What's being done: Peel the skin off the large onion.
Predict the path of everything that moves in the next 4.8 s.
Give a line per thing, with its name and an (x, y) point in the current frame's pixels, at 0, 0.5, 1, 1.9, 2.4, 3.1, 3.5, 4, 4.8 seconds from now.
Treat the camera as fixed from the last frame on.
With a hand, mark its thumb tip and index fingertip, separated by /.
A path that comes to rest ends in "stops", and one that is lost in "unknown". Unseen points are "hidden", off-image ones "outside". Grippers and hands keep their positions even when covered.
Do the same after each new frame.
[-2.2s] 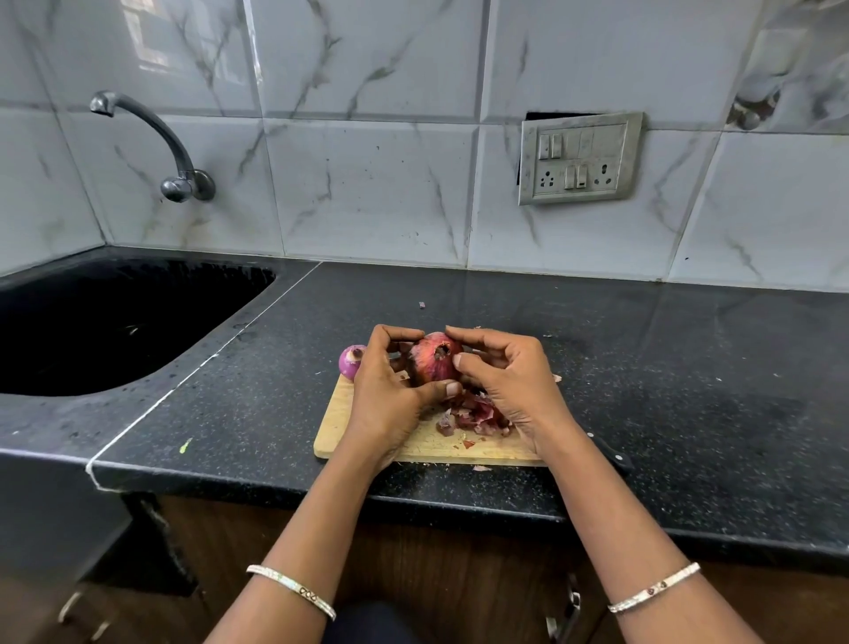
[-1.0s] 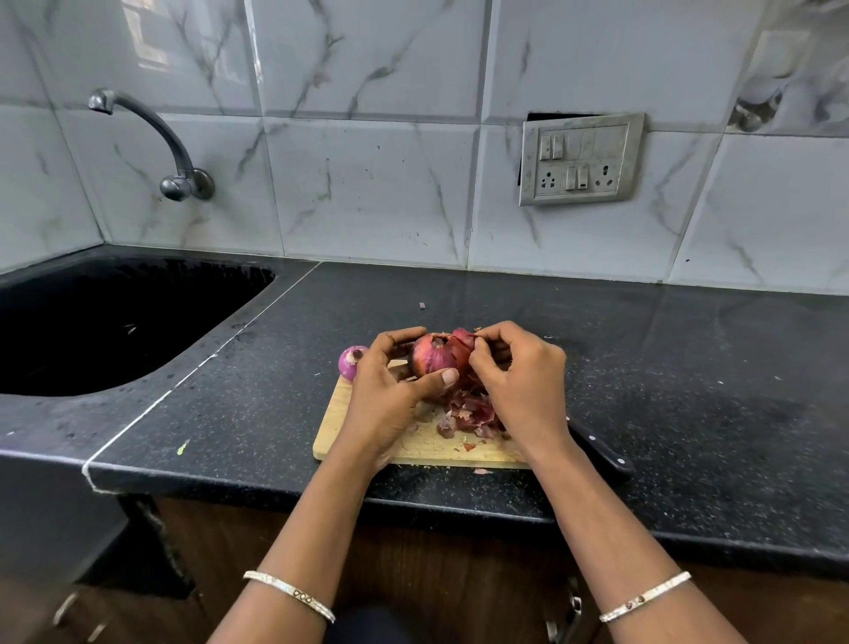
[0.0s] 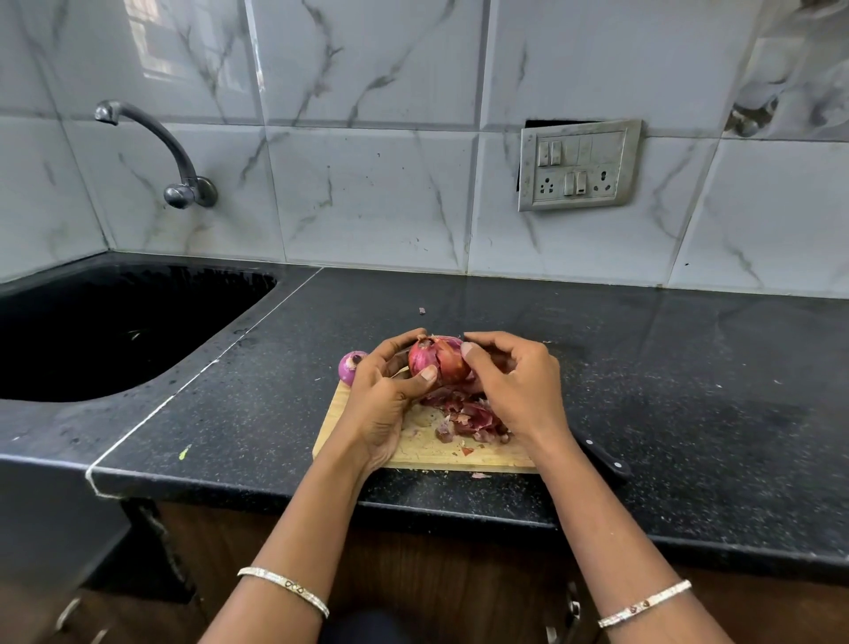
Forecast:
large red onion: (439, 361) (433, 365) (428, 366) (428, 364) (429, 365) (434, 364) (433, 367) (427, 369) (422, 367)
left hand: (439, 379)/(430, 338) (455, 389)/(432, 336) (452, 392)/(429, 338) (449, 386)/(423, 337) (452, 387)/(422, 338) (451, 382)/(427, 337) (432, 364)/(430, 333) (450, 407)/(432, 334) (448, 409)/(433, 335)
right hand: (468, 343)/(465, 335) (460, 348)/(457, 348) (457, 356)/(458, 347) (462, 356)/(456, 355) (463, 359)/(458, 362) (472, 346)/(470, 333) (453, 356)/(453, 345) (453, 360)/(452, 353) (447, 364)/(448, 347)

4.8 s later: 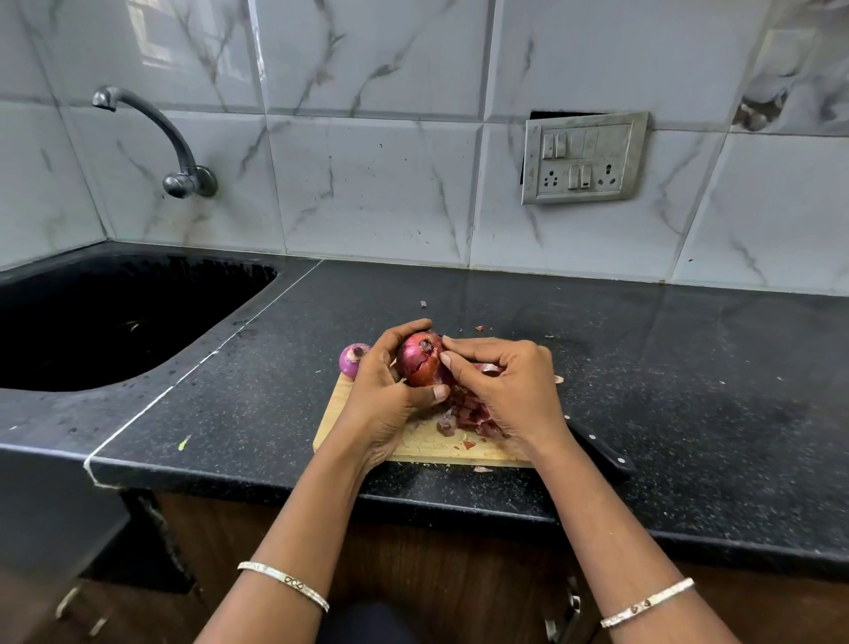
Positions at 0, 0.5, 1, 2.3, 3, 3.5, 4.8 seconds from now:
left hand: (449, 402)/(436, 328) (448, 397)/(433, 328) (452, 401)/(435, 329) (453, 399)/(436, 328) (451, 399)/(435, 326) (457, 407)/(431, 330) (453, 407)/(419, 332)
right hand: (449, 357)/(451, 340) (450, 358)/(447, 341) (450, 354)/(448, 353) (458, 349)/(456, 351) (484, 345)/(486, 347) (453, 352)/(447, 349) (453, 360)/(447, 351)

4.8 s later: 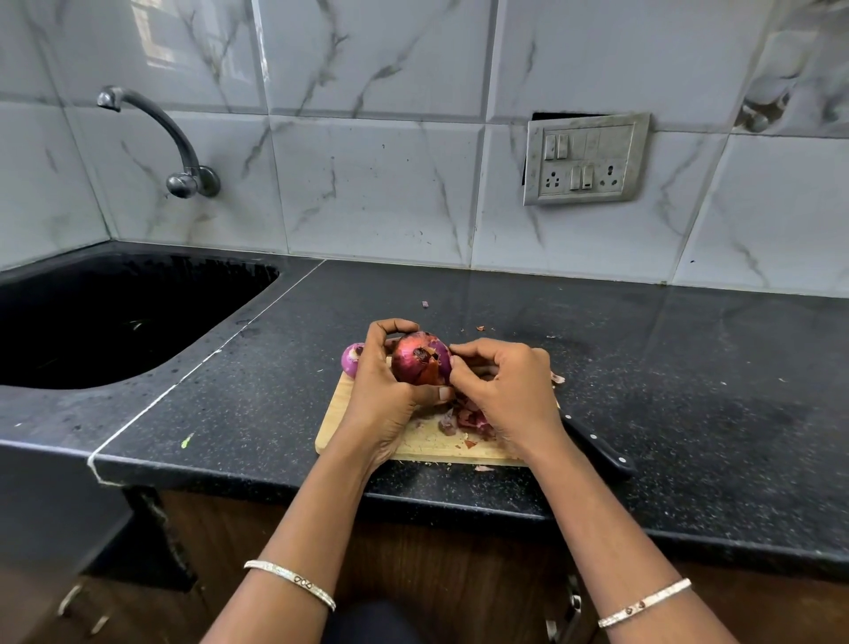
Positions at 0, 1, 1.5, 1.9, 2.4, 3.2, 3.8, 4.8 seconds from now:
left hand: (455, 407)/(421, 332) (453, 403)/(431, 326) (452, 385)/(426, 326) (457, 398)/(413, 334) stops
right hand: (454, 359)/(449, 351) (480, 342)/(483, 346) (483, 345)/(478, 335) (450, 353)/(448, 348) (451, 352)/(451, 345) (449, 357)/(449, 348) (450, 355)/(448, 357) (449, 356)/(445, 359)

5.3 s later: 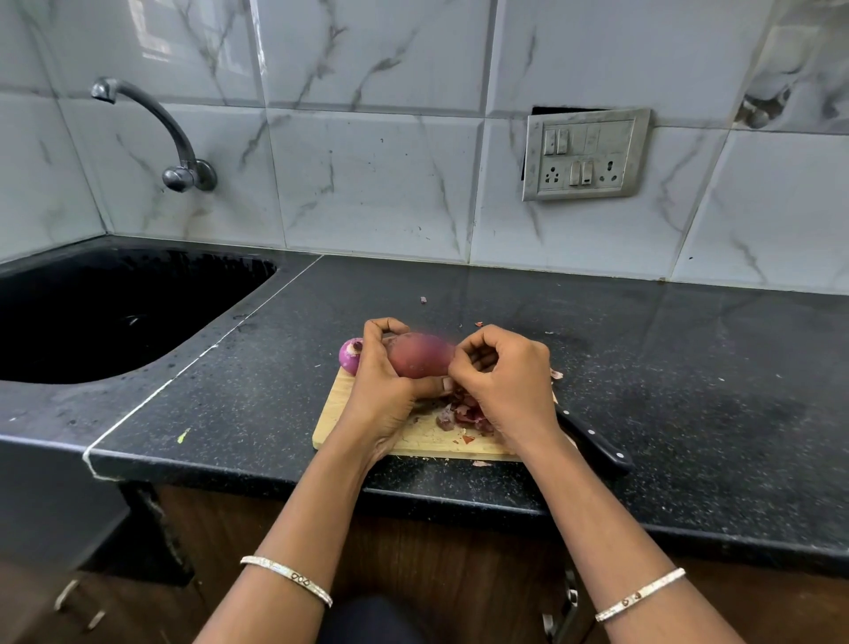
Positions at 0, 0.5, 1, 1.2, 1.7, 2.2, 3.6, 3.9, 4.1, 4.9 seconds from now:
left hand: (454, 395)/(410, 333) (454, 380)/(435, 328) (430, 339)/(421, 324) (425, 335)/(421, 328) (404, 339)/(415, 331) (438, 370)/(418, 324) (420, 338)/(426, 330) (419, 345)/(428, 340) (420, 350)/(420, 340) (424, 338)/(419, 337)
right hand: (458, 355)/(456, 359) (474, 347)/(475, 351) (460, 350)/(456, 316) (458, 346)/(451, 331) (477, 342)/(468, 322) (450, 346)/(445, 345) (422, 373)/(445, 335) (415, 386)/(443, 347) (415, 390)/(443, 353) (432, 364)/(447, 346)

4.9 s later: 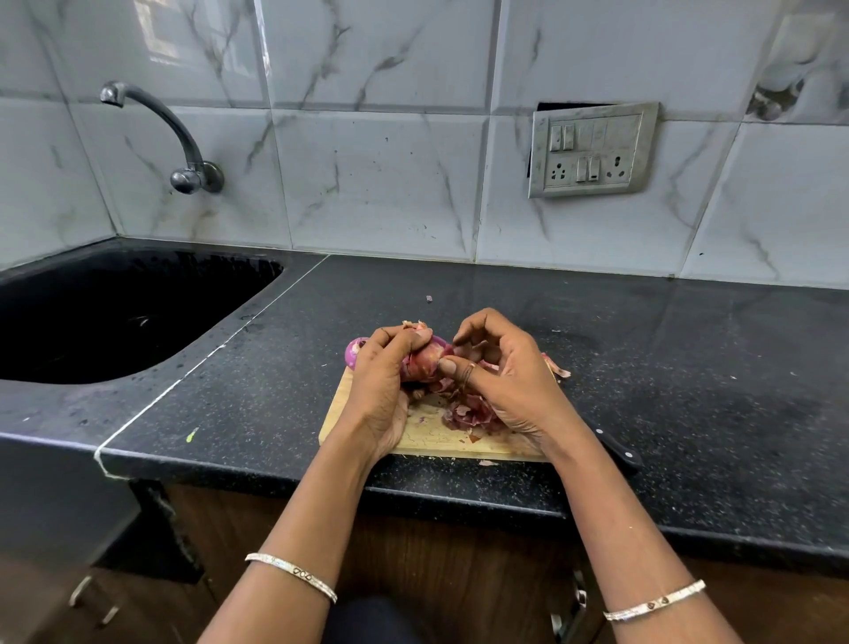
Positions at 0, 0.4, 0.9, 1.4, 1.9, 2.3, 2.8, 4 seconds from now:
left hand: (430, 337)/(424, 336) (425, 321)/(430, 328) (423, 319)/(426, 331) (423, 316)/(428, 331) (404, 308)/(417, 325) (428, 321)/(426, 323) (436, 328)/(427, 329) (432, 336)/(424, 324)
right hand: (437, 363)/(452, 345) (430, 374)/(449, 344) (431, 366)/(450, 351) (441, 357)/(448, 358) (463, 358)/(462, 354) (438, 365)/(447, 353) (454, 356)/(458, 358) (452, 350)/(450, 336)

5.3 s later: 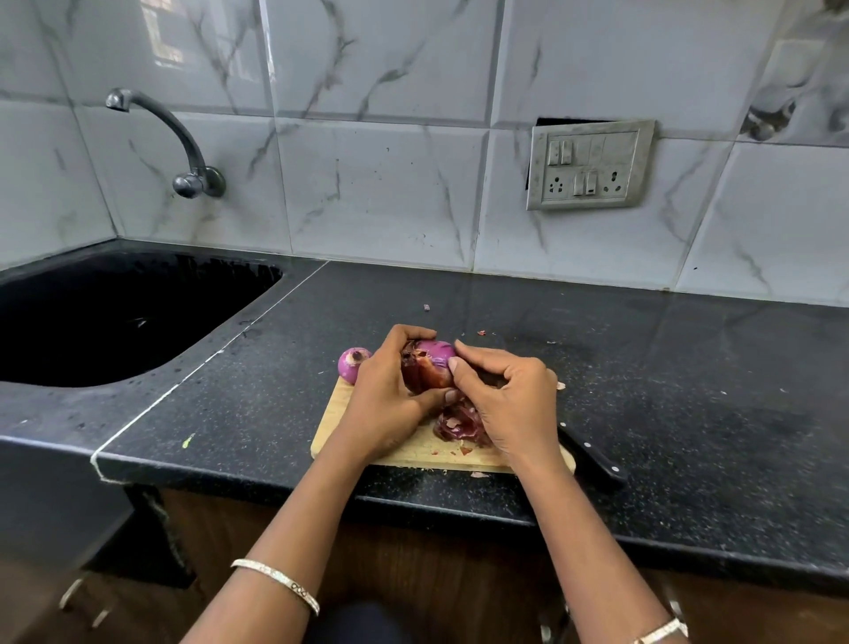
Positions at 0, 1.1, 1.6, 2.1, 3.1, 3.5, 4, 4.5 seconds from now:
left hand: (459, 396)/(432, 336) (456, 398)/(415, 341) (462, 400)/(420, 341) (446, 388)/(425, 339) (434, 366)/(428, 341) (422, 354)/(430, 339) (415, 350)/(429, 340) (415, 344)/(430, 340)
right hand: (455, 361)/(459, 344) (452, 361)/(454, 354) (470, 360)/(467, 363) (489, 359)/(485, 358) (453, 356)/(454, 347) (448, 358)/(453, 347) (448, 359)/(451, 359) (445, 360)/(449, 353)

